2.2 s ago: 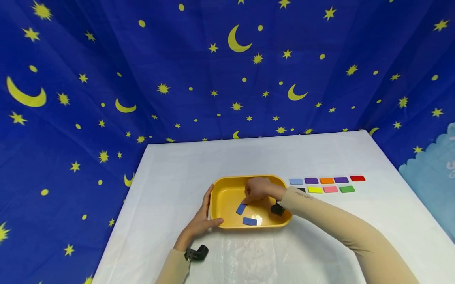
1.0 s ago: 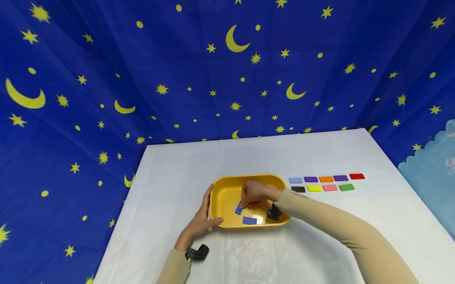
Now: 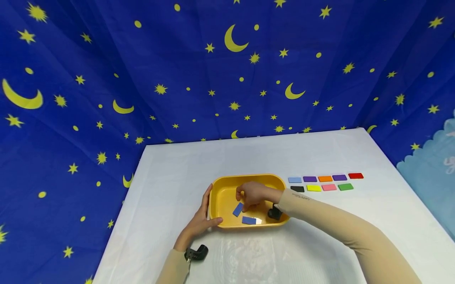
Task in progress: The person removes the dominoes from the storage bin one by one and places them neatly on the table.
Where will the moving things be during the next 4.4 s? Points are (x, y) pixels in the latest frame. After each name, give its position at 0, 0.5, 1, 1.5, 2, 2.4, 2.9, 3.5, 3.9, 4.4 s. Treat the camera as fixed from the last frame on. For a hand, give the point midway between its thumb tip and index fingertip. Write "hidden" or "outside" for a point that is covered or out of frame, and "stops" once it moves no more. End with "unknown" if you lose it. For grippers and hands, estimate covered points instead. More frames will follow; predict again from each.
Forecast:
blue domino: (238, 209) (237, 209) (238, 210) (240, 207) (257, 183) (310, 162) (359, 176) (358, 185) stops
right hand: (239, 207) (237, 207) (240, 210) (244, 210) (260, 185) (314, 163) (364, 177) (366, 187) unknown

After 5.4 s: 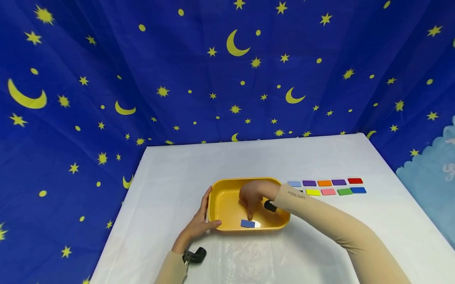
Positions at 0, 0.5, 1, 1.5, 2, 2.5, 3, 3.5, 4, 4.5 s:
blue domino: (247, 223) (243, 221) (240, 213) (243, 215) (245, 215) (244, 207) (245, 203) (251, 189) (295, 182) (299, 202)
right hand: (249, 214) (244, 215) (238, 210) (241, 214) (243, 212) (245, 204) (250, 201) (256, 190) (298, 186) (302, 204)

